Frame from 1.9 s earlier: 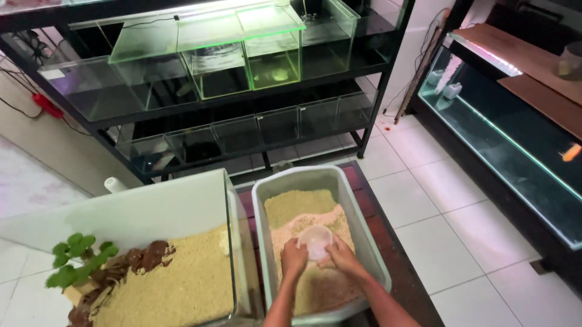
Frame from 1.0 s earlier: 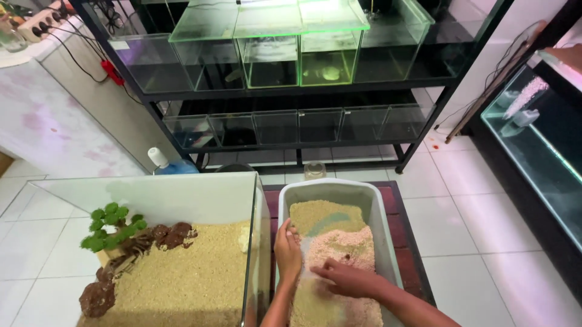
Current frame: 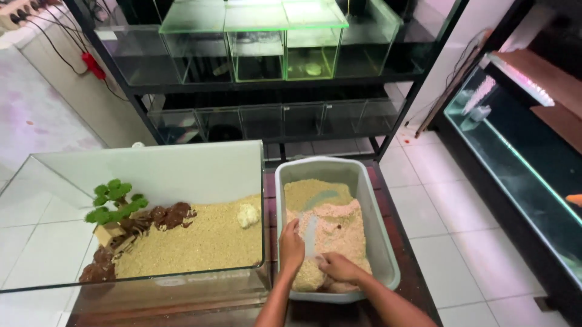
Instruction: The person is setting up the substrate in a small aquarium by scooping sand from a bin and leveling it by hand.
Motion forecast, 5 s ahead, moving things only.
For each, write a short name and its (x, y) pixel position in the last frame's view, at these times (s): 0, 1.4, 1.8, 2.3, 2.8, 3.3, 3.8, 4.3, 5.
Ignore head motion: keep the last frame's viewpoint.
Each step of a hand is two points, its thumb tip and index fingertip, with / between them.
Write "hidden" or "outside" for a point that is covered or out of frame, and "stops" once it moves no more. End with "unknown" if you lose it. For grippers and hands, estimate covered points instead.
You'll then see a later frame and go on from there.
small clear plastic cup: (315, 269) (340, 201) (252, 172) (169, 209) (179, 216) (197, 219) (209, 220) (220, 219) (233, 216)
left hand: (294, 233)/(298, 218) (319, 193)/(320, 188) (221, 165)/(232, 159) (158, 205)/(163, 202) (159, 209)/(161, 216) (175, 221)/(175, 224) (172, 226)/(172, 221) (174, 215)/(177, 213) (166, 215)/(172, 210)
right hand: (320, 264)/(324, 268) (354, 204)/(352, 190) (247, 201)/(283, 144) (150, 248)/(164, 181) (179, 234)/(199, 217) (204, 235)/(226, 221) (206, 232)/(227, 215) (223, 234)/(235, 216) (247, 230)/(239, 205)

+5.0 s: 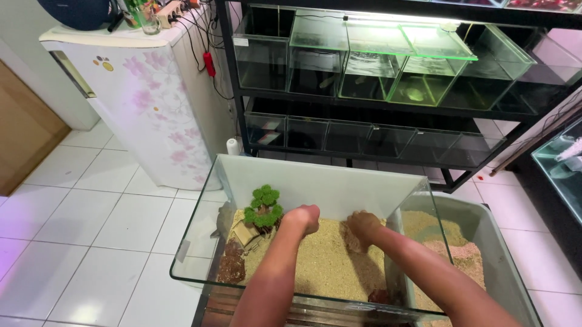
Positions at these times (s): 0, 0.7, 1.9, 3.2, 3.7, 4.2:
small clear plastic cup: (350, 235) (327, 245) (314, 235) outside (478, 298) (475, 280)
left hand: (315, 228)/(311, 223) (307, 233)/(306, 225) (307, 226)/(302, 222) outside/(476, 324) (477, 276)/(462, 287) (483, 260)/(481, 265)
right hand: (366, 254)/(356, 225) (341, 259)/(330, 234) (323, 251)/(317, 215) outside/(515, 324) (487, 281)/(485, 311) (464, 283)/(460, 284)

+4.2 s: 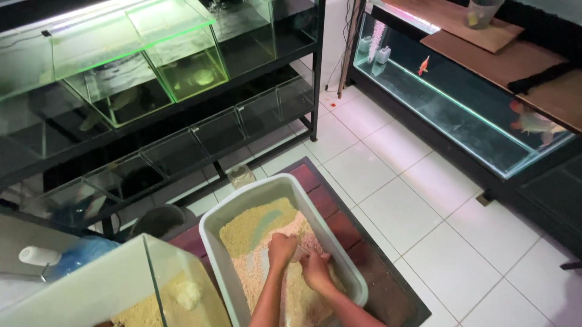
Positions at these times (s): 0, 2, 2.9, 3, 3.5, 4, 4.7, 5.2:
small clear plastic cup: (302, 252) (236, 250) (269, 306) (275, 314) (293, 307) (295, 303) outside outside
right hand: (302, 255)/(303, 255) (240, 259)/(232, 249) (283, 307)/(274, 309) (285, 320)/(268, 318) (300, 324)/(309, 323) (296, 326)/(306, 307) outside outside

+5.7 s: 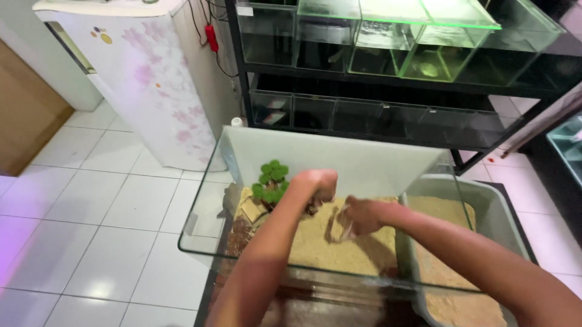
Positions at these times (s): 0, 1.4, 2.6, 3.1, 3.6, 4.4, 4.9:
small clear plastic cup: (341, 223) (313, 229) (330, 196) (317, 199) (323, 199) stops
left hand: (331, 201)/(326, 197) (313, 207)/(314, 198) (316, 182)/(319, 182) (304, 183)/(312, 183) stops
right hand: (357, 233)/(360, 230) (328, 241)/(327, 231) (303, 258)/(301, 228) (289, 255)/(271, 229) (276, 266)/(261, 251) (284, 270)/(273, 265) (325, 240)/(325, 220)

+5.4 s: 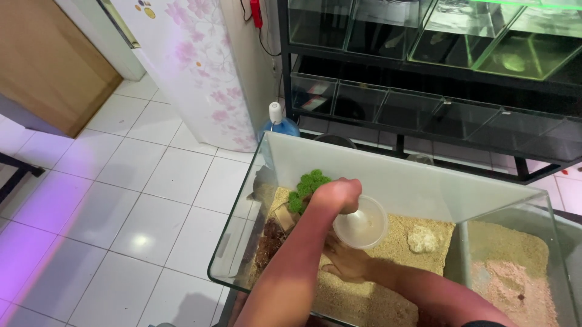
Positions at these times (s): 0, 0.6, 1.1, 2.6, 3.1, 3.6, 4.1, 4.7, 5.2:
small clear plastic cup: (360, 223) (359, 224) (361, 215) (367, 221) (410, 202) outside outside (558, 321) (563, 258)
left hand: (345, 203)/(347, 202) (344, 202)/(346, 199) (346, 198)/(348, 194) (355, 209)/(353, 201) (397, 194)/(401, 176) (569, 247)/(549, 215) outside (534, 301)/(536, 287) (496, 263)/(492, 250)
right hand: (319, 271)/(313, 240) (344, 289)/(326, 267) (362, 248)/(371, 220) (370, 243)/(367, 230) (429, 225)/(430, 180) outside outside outside/(574, 303) (560, 268)/(565, 246)

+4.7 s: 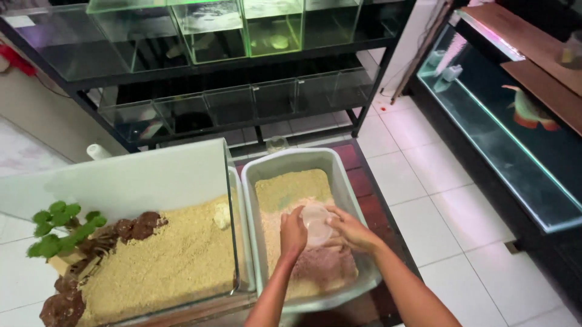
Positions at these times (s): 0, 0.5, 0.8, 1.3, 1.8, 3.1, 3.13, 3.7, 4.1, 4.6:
small clear plastic cup: (316, 224) (318, 176) (311, 187) (297, 226) (293, 251) (336, 251) (335, 252) (300, 267) (298, 268) (320, 245)
left hand: (298, 219)/(303, 207) (276, 202)/(277, 193) (271, 201)/(273, 192) (273, 193)/(275, 181) (271, 191)/(271, 181) (291, 211)/(293, 201) (291, 212)/(293, 202) (282, 220)/(285, 209) (279, 224)/(282, 210) (303, 221)/(306, 221)
right hand: (324, 218)/(322, 205) (318, 185)/(317, 166) (313, 201)/(308, 181) (298, 243)/(293, 220) (295, 254)/(289, 249) (352, 255)/(336, 253) (348, 259)/(335, 253) (305, 279)/(292, 256) (300, 268)/(295, 266) (330, 246)/(328, 225)

